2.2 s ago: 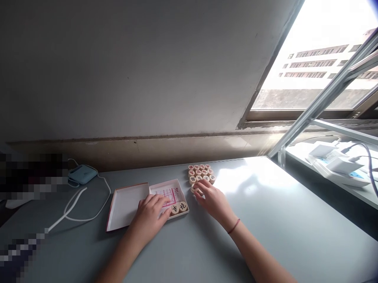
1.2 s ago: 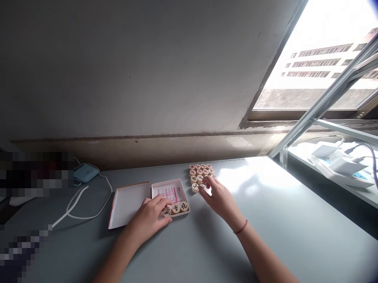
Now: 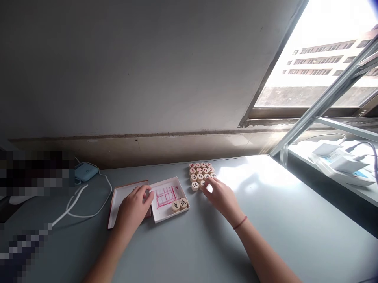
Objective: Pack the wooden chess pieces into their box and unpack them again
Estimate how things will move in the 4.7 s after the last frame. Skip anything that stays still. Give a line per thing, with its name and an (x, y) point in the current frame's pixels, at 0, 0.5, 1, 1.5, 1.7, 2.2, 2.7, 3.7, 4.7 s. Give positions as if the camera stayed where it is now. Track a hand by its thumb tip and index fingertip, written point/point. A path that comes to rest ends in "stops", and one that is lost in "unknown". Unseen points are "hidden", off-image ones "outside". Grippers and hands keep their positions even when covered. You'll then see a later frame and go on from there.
wooden chess piece with black character: (175, 205) (175, 205) (175, 205) (175, 205) (175, 205) (177, 206) (214, 183) hidden (216, 187)
left hand: (151, 192)/(151, 193) (152, 196)/(154, 193) (180, 208)/(175, 205) (183, 213)/(176, 197) (178, 211)/(176, 204) (174, 205)/(176, 207) (180, 208)/(182, 201) stops
right hand: (206, 186)/(207, 189) (205, 187)/(205, 187) (188, 200)/(187, 198) (205, 183)/(208, 188) (213, 184)/(216, 188) (191, 196)/(194, 198) (214, 183)/(217, 183) (201, 193)/(208, 193) (219, 187)/(225, 193)

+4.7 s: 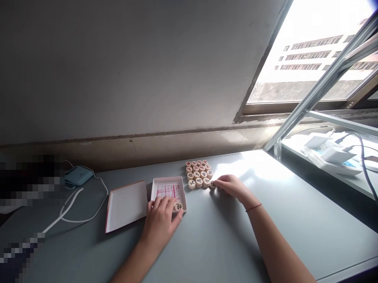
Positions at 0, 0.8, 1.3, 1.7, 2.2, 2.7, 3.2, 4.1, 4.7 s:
folded red-lined chessboard sheet: (168, 192) (168, 192) (168, 192) (168, 192) (168, 192) (161, 196) (205, 206) (209, 205) (209, 205)
wooden chess piece with black character: (178, 206) (203, 185) (213, 183) stops
left hand: (179, 209)/(179, 203) (182, 212)/(182, 204) (177, 212)/(179, 217) (173, 205)/(174, 201) (151, 199)/(156, 195) (151, 202)/(156, 197) (149, 201)/(154, 194) (169, 227)/(169, 231) (168, 225)/(167, 230)
right hand: (215, 184)/(222, 189) (203, 186)/(203, 191) (215, 181)/(223, 189) (213, 186)/(217, 182) (198, 185)/(200, 187) (168, 192)/(167, 192) (211, 199)/(209, 195) (181, 232)/(183, 236) (180, 230)/(182, 234)

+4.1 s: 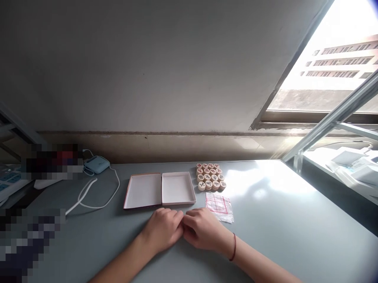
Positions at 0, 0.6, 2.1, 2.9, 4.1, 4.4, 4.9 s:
white box base: (178, 189) (178, 189) (178, 189) (181, 204) (186, 209) (186, 211) (188, 216)
folded red-lined chessboard sheet: (219, 208) (219, 208) (213, 203) (174, 209) (183, 217) stops
wooden chess piece with red character: (199, 166) (199, 166) (199, 166) (199, 166) (198, 168) (195, 167) (178, 193)
left hand: (178, 222)/(177, 226) (177, 220)/(175, 225) (181, 213)/(185, 204) (172, 226)/(174, 231) (166, 192)/(172, 192) (166, 194)/(172, 195) (177, 201)/(177, 194)
right hand: (190, 229)/(191, 233) (188, 227)/(190, 230) (218, 212)/(218, 218) (175, 214)/(178, 215) (197, 167)/(197, 166) (195, 166)/(194, 164) (177, 194)/(181, 190)

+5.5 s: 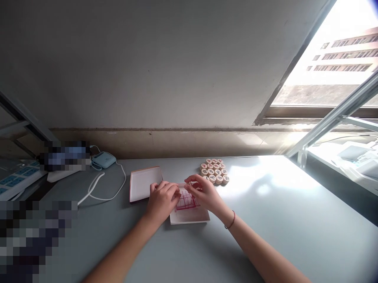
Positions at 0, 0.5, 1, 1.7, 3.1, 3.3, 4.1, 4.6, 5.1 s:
white box base: (189, 205) (188, 207) (191, 211) stops
wooden chess piece with red character: (182, 186) (175, 193) stops
wooden chess piece with red character: (209, 160) (209, 160) (209, 160) (208, 161) (191, 185) (186, 192) (182, 192) stops
wooden chess piece with red character: (214, 160) (214, 160) (214, 160) (214, 160) (214, 160) (214, 160) (213, 160) (213, 160) (193, 176)
left hand: (176, 193)/(178, 195) (173, 196)/(176, 181) (173, 199)/(180, 186) (178, 194)/(181, 187) (184, 195)/(185, 194) (177, 197)/(181, 187) (183, 196)/(183, 187) (184, 190)/(182, 183) (195, 184)/(193, 171)
right hand: (186, 186)/(186, 185) (183, 194)/(177, 190) (182, 196)/(177, 195) (206, 163)/(205, 160) (192, 190)/(189, 183) (188, 196)/(187, 196) (203, 167)/(204, 168) (210, 163)/(210, 160) (191, 175)/(191, 176)

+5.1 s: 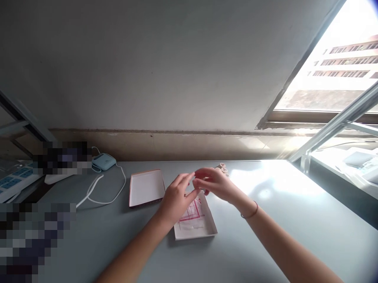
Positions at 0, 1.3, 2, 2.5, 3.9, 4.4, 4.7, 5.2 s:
wooden chess piece with red character: (196, 181) (193, 196) stops
wooden chess piece with red character: (223, 165) (223, 165) (221, 163) (193, 193) (198, 194) (202, 194) stops
wooden chess piece with red character: (206, 169) (206, 169) (206, 169) (206, 169) (206, 169) (203, 172) (197, 171) (190, 199)
left hand: (197, 189)/(196, 175) (185, 198)/(186, 196) (191, 201)/(188, 191) (198, 197)/(198, 179) (178, 203)/(179, 193) (173, 209)/(169, 215) (170, 221)/(175, 220) (174, 213)/(178, 213)
right hand: (194, 180)/(193, 180) (195, 199)/(192, 200) (218, 165)/(220, 164) (197, 190)/(196, 189) (201, 196)/(200, 194) (205, 172)/(202, 173) (196, 170)/(196, 172) (190, 202)/(188, 199)

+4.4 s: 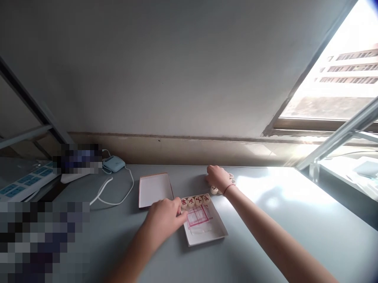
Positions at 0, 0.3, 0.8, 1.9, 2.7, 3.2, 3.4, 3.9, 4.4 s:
wooden chess piece with red character: (209, 177) (203, 175) (197, 202) (194, 204) (189, 209) stops
wooden chess piece with red character: (218, 174) (218, 174) (218, 174) (218, 174) (218, 174) (218, 174) (218, 174) (216, 173) (201, 197)
left hand: (181, 211)/(177, 217) (178, 223)/(182, 223) (181, 216)/(185, 216) (188, 213)/(189, 214) (177, 200)/(186, 197) (177, 202)/(188, 196) (178, 201)/(189, 196) (181, 199)/(189, 196) (202, 206)/(204, 196)
right hand: (211, 177)/(208, 177) (202, 175)/(202, 176) (197, 205)/(196, 202) (201, 205)/(200, 204) (194, 214)/(190, 215) (197, 204)/(197, 200) (215, 174)/(215, 173) (215, 173)/(214, 169) (199, 199)/(198, 194)

